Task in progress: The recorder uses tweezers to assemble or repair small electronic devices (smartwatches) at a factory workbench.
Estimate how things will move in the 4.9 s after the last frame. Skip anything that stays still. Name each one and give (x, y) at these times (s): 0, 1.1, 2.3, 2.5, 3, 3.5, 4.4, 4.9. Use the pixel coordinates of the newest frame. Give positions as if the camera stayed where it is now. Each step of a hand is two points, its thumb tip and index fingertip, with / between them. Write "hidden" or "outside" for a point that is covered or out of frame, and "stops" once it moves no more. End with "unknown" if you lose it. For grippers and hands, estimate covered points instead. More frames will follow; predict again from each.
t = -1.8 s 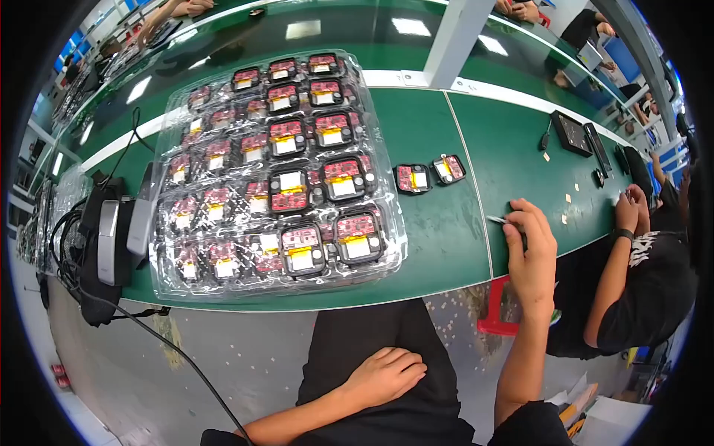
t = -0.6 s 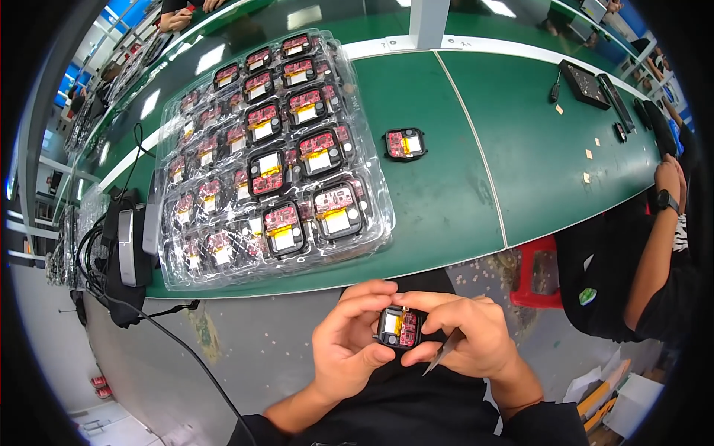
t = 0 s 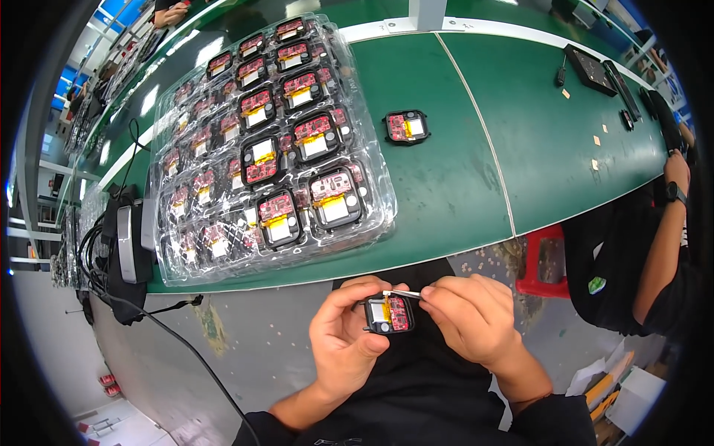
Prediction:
metal tweezers: (411, 294) (403, 301) (452, 158) (512, 178) (555, 307) (498, 340) (488, 307) (448, 282)
open smartwatch with red circuit board: (388, 314) (381, 316) (455, 271) (460, 211) (462, 184) stops
open smartwatch with red circuit board: (406, 126) (406, 126) (432, 140) (500, 151) (510, 277) (461, 313) (441, 288) (416, 293)
left hand: (379, 350)/(371, 280) (377, 346)/(371, 286) (470, 295)/(459, 275) (477, 240)/(475, 220) (441, 278)/(483, 237) (448, 294)/(469, 276) (412, 284)/(439, 256) (403, 317)/(405, 246)
right hand: (429, 303)/(428, 284) (417, 306)/(420, 297) (446, 162)/(454, 142) (493, 174)/(512, 166) (502, 313)/(543, 259) (469, 327)/(476, 292) (453, 303)/(452, 259) (455, 286)/(461, 272)

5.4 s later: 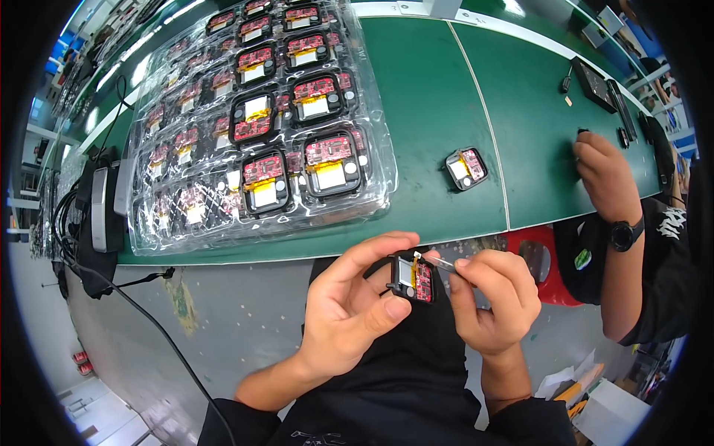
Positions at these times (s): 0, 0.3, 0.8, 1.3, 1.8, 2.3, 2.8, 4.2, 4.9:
metal tweezers: (442, 263) (434, 266) (436, 267) (517, 272) (564, 176) (541, 276) (496, 287) (446, 265) (450, 263)
open smartwatch with red circuit board: (465, 168) (465, 168) (465, 168) (465, 168) (468, 160) (467, 118) stops
open smartwatch with red circuit board: (413, 279) (414, 280) (417, 281) (428, 275) (463, 204) (456, 161) stops
open smartwatch with red circuit board: hidden (554, 141) (554, 141) (554, 141) (552, 152) (511, 254) (454, 272) (428, 271) (421, 269)
left hand: (402, 306)/(399, 232) (407, 311)/(401, 235) (415, 313)/(404, 236) (427, 304)/(418, 238) (458, 237)/(471, 219) (475, 261)/(473, 212) (437, 310)/(449, 234) (431, 314)/(420, 233) (428, 320)/(419, 240)
right hand: (451, 272)/(459, 260) (447, 275)/(451, 264) (445, 272)/(450, 261) (488, 255)/(493, 238) (546, 165)/(558, 154) (488, 298)/(538, 239) (455, 293)/(498, 244) (453, 272)/(460, 259) (457, 270)/(463, 258)

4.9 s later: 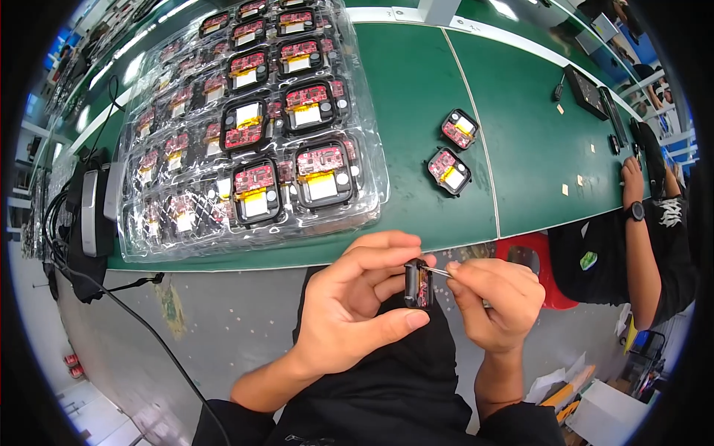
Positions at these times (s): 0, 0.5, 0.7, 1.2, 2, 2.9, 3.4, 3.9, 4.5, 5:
metal tweezers: (441, 272) (433, 271) (440, 270) (437, 270) (438, 275) (523, 258) (525, 162) stops
open smartwatch with red circuit board: (417, 283) (420, 284) (429, 284) (422, 282) (422, 287) (417, 305) (194, 175) (201, 62) (210, 47) (210, 47)
left hand: (419, 328)/(411, 249) (420, 319)/(415, 253) (427, 317)/(422, 250) (421, 319)/(411, 251) (426, 322)/(406, 246) (418, 345)/(407, 266) (230, 211)/(178, 192) (214, 71)/(205, 60) (212, 83)/(216, 55) (452, 215)/(458, 172)
right hand: (448, 279)/(454, 267) (448, 278)/(451, 266) (450, 277)/(456, 265) (445, 275)/(453, 263) (447, 277)/(454, 269) (498, 245)/(512, 227) (518, 161)/(524, 148) stops

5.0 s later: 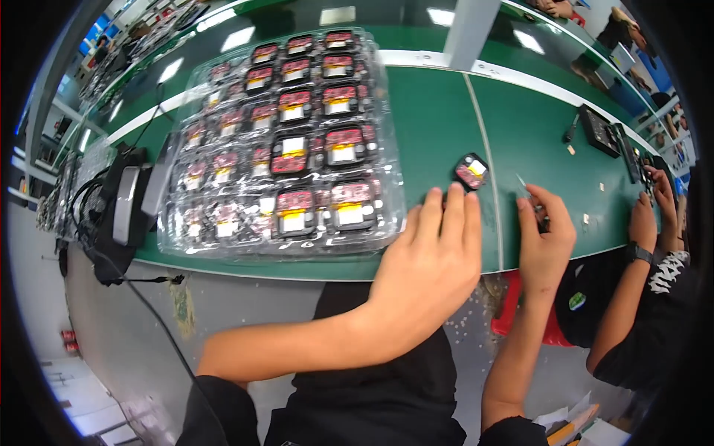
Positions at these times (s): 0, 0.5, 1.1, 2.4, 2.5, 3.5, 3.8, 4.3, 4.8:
open smartwatch with red circuit board: (471, 171) (471, 171) (471, 171) (471, 171) (471, 171) (475, 197) (474, 208) (358, 213) (253, 159)
open smartwatch with red circuit board: (451, 209) (485, 266) (251, 120) (263, 113) (262, 113) (256, 112) stops
left hand: (461, 248)/(469, 210) (459, 297)/(482, 267) (241, 144)/(247, 118) (252, 155)/(261, 115) (250, 155)/(260, 114) (474, 250)/(488, 210) (460, 245)/(474, 216) (351, 260)/(358, 235) (257, 192)/(250, 170)

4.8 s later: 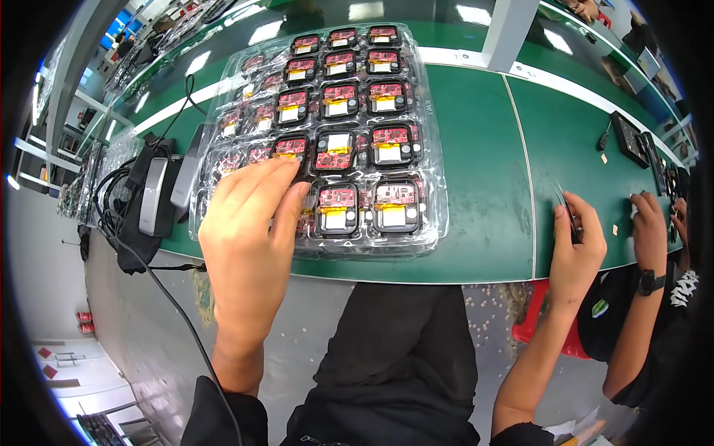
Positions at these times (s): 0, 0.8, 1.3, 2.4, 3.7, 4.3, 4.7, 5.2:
metal tweezers: (569, 213) (568, 213) (568, 213) (568, 214) (567, 210) (607, 245) (615, 220) (525, 333)
open smartwatch with red circuit board: hidden (619, 191) (619, 191) (619, 191) (619, 191) (619, 191) (609, 205) (483, 292)
left hand: (293, 188)/(287, 166) (291, 204)/(297, 163) (275, 199)/(290, 166) (263, 180)/(284, 160) (281, 179)/(270, 158) (268, 179)/(257, 173) (286, 201)/(278, 186) (423, 329)/(433, 333)

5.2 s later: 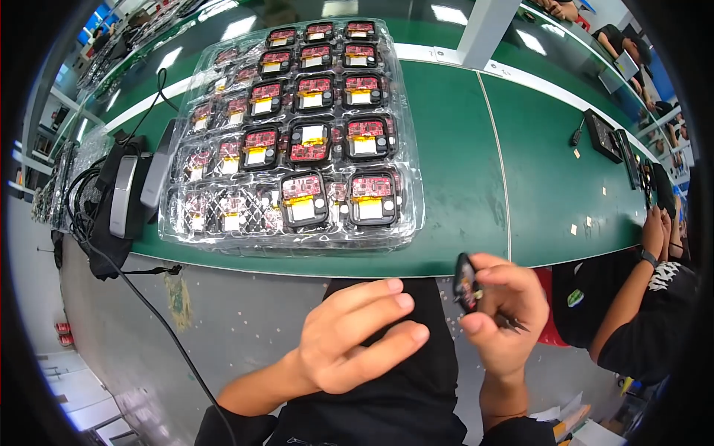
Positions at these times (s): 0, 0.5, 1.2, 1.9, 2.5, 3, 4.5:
metal tweezers: (510, 322) (466, 337) (451, 309) (459, 305) (420, 316) (418, 316) (415, 308)
open smartwatch with red circuit board: (466, 283) (412, 311) (405, 316) (417, 330) (400, 328) (395, 322) (391, 314)
left hand: (406, 324)/(419, 326) (410, 321)/(415, 294) (385, 342)/(422, 284) (389, 337)/(415, 278) (417, 359)/(409, 297) (413, 352)/(400, 293) (400, 345)/(392, 274)
right hand: (453, 322)/(481, 272) (419, 359)/(418, 307) (442, 320)/(439, 280) (424, 314)/(416, 313) (426, 327)/(427, 302) (420, 328)/(419, 310) (425, 316)/(426, 301)

